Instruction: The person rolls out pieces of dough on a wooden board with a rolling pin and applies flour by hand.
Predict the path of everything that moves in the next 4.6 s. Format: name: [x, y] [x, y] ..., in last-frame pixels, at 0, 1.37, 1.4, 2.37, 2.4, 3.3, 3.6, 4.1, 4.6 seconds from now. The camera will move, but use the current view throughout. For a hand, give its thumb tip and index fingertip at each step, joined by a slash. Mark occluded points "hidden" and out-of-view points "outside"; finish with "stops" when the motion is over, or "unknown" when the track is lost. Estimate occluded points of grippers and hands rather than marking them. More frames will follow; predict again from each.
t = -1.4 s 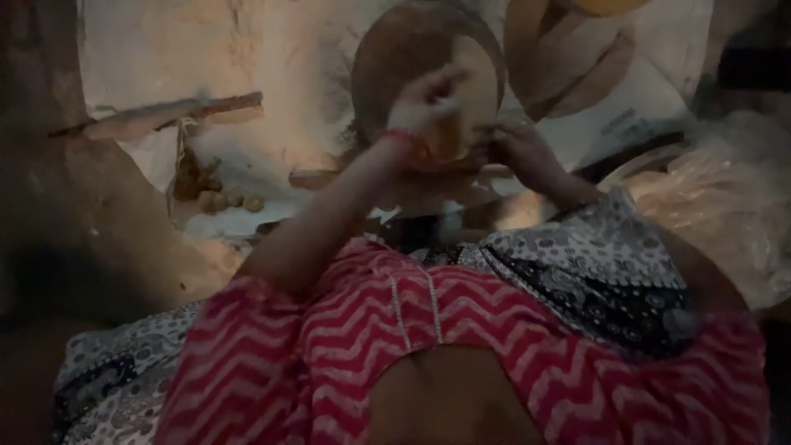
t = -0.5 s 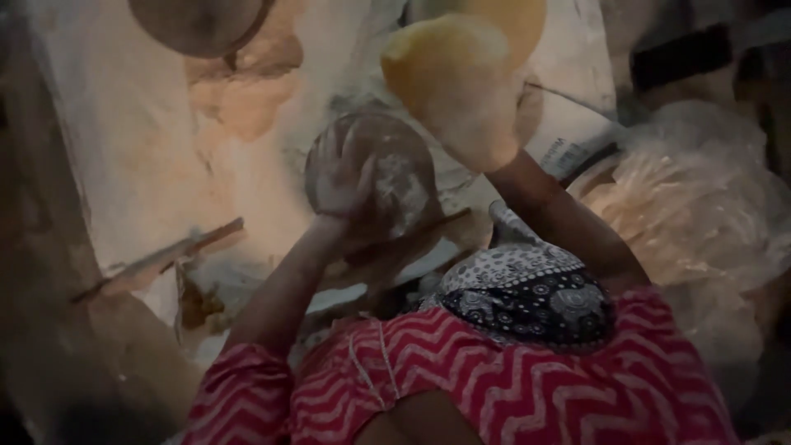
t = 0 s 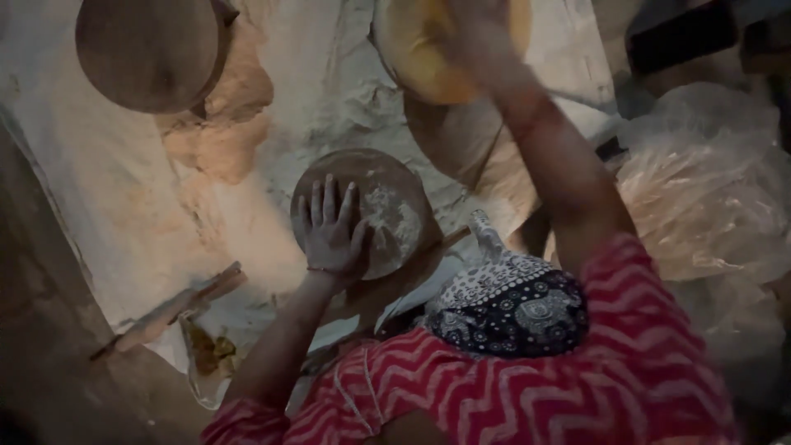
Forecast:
piece of yellow dough: hidden hidden hidden hidden hidden hidden [313, 303] [327, 301] [398, 216]
left hand: [367, 226]/[352, 186] [318, 221]/[300, 205] [312, 229]/[294, 216] [255, 282]/[266, 276] [258, 279]/[269, 272] [304, 320]/[297, 325] [313, 304]/[316, 302] [316, 297]/[317, 292] [322, 297]/[314, 288]

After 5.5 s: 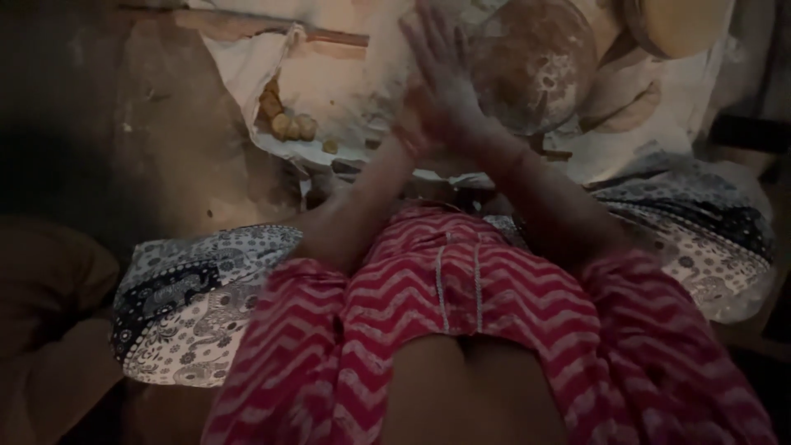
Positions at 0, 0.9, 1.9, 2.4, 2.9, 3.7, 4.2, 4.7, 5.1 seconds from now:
wooden rolling pin: [470, 150] [470, 150] [470, 150] [453, 141] [463, 146] [514, 59] [510, 57] [519, 51] [516, 44]
piece of yellow dough: hidden hidden outside [471, 10] [514, 40] [504, 78] stops
left hand: [422, 70]/[455, 47] [391, 43]/outside outside outside [535, 62]/[558, 34] [482, 1]/outside unknown
right hand: [399, 95]/[401, 44] [378, 79]/outside [571, 91]/[565, 101] [564, 120]/[562, 112] [547, 146]/[547, 135] [601, 81]/[620, 72] [611, 86]/[619, 82] [606, 101]/[609, 105] [608, 72]/[615, 78]

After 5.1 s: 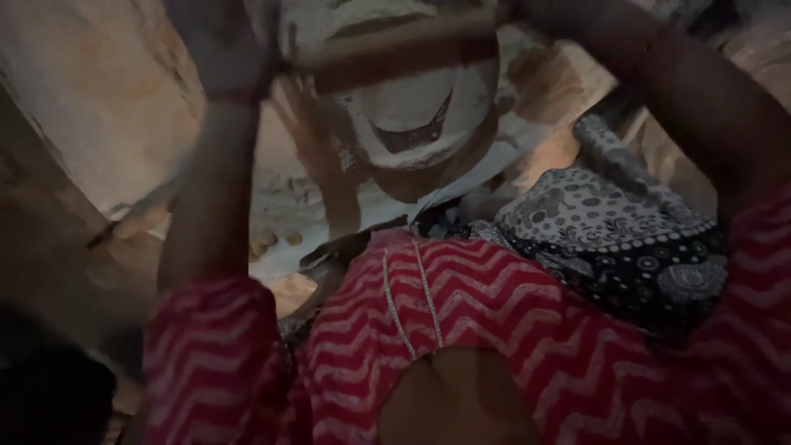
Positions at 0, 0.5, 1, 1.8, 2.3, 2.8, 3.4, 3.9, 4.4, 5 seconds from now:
wooden rolling pin: [395, 46] [398, 40] [403, 27] [412, 198] [407, 198] [421, 196] [431, 159] [411, 53] [410, 51] [416, 166]
piece of yellow dough: [403, 84] [403, 84] [403, 84] [403, 1] [399, 98] [335, 63] [401, 102] [402, 65] [402, 65] outside
left hand: [277, 24]/outside [284, 25]/outside [276, 11]/outside [432, 21]/[432, 9] [420, 158]/[437, 117] [380, 102]/[374, 52] [399, 159]/[409, 120] unknown
right hand: [505, 18]/[521, 15] [517, 30]/[527, 13] [518, 11]/outside [486, 178]/[484, 169] [484, 190]/[483, 178] [493, 186]/[493, 175] [509, 155]/[511, 141] [519, 37]/[529, 18] [506, 55]/[528, 40] [500, 158]/[501, 146]

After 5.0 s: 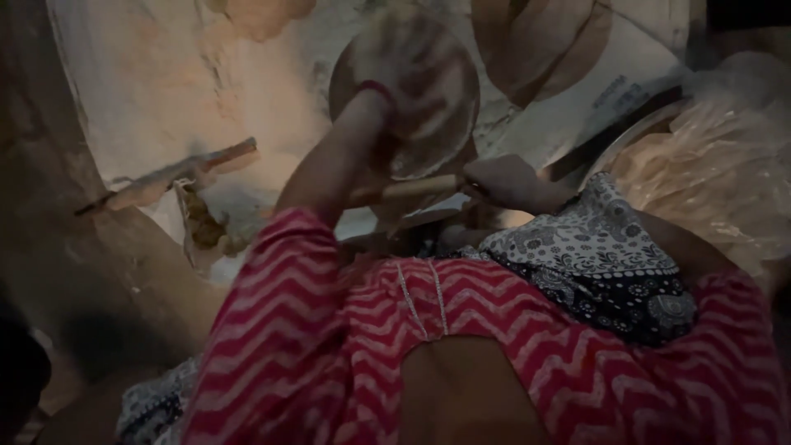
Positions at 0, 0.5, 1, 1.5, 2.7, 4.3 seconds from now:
wooden rolling pin: [393, 192] [392, 178] [395, 147] [394, 125] [383, 118] [399, 122]
piece of yellow dough: [402, 35] [390, 120] stops
left hand: [438, 111]/[451, 54] [391, 133]/[364, 88] unknown
right hand: [465, 190]/[466, 180] [476, 177]/[480, 169] [487, 109]/[495, 84] [484, 119]/[484, 74] [480, 105]/[485, 93] [489, 106]/[497, 89]

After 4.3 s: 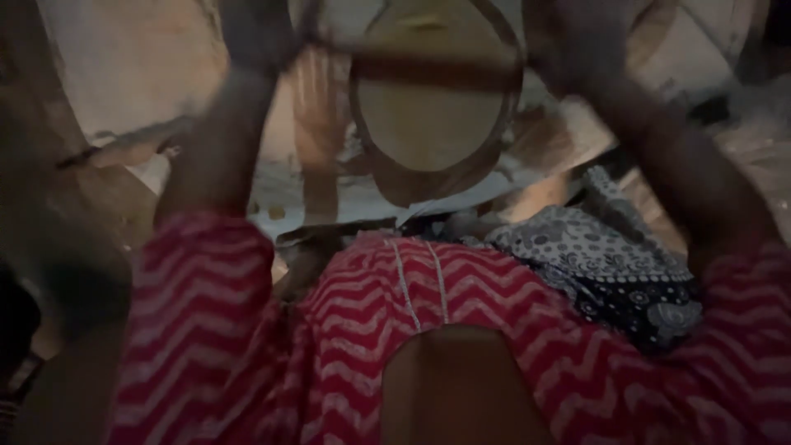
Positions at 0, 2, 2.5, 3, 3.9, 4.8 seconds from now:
wooden rolling pin: [426, 62] [439, 104] [434, 179] [430, 72] [444, 154] [444, 154]
piece of yellow dough: [431, 84] [431, 84] [436, 85] [428, 79] [479, 71] outside
left hand: [314, 54]/outside [374, 50]/outside [465, 105]/[457, 37] unknown
right hand: [524, 62]/[535, 45] [544, 100]/[552, 91] [507, 176]/[516, 167] [538, 57]/[556, 35] [469, 80]/[456, 54] outside

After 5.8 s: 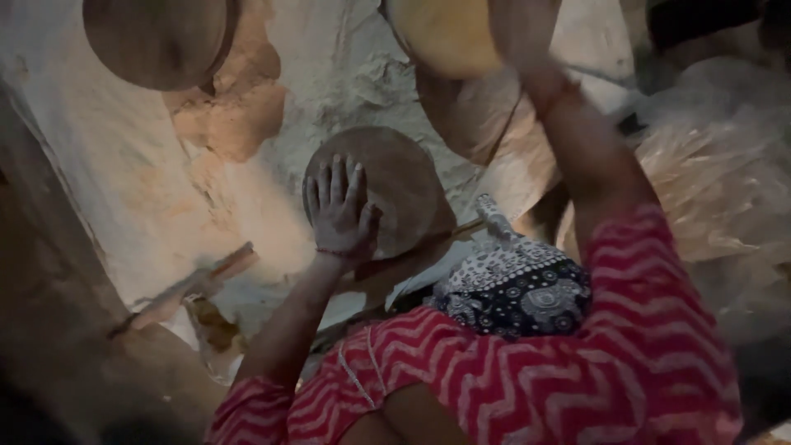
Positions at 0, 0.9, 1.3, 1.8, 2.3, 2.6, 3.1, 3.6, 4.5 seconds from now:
small yellow dough ball: hidden hidden hidden hidden hidden hidden hidden [376, 206] [463, 143]
left hand: [375, 205]/[358, 164] [253, 335]/[239, 333] [251, 344]/[246, 343] [343, 225]/[337, 216] [334, 221]/[326, 211] [369, 226]/[363, 218] [337, 245]/[330, 245] [373, 213]/[369, 207] [362, 248]/[357, 246]
right hand: [461, 61]/[470, 15] [395, 192]/[362, 177] [360, 208]/[331, 199] [296, 322]/[266, 311] [292, 237]/[267, 219] [321, 236]/[296, 211] [433, 128]/[429, 86] [413, 187]/[407, 158] [478, 137]/[473, 130]

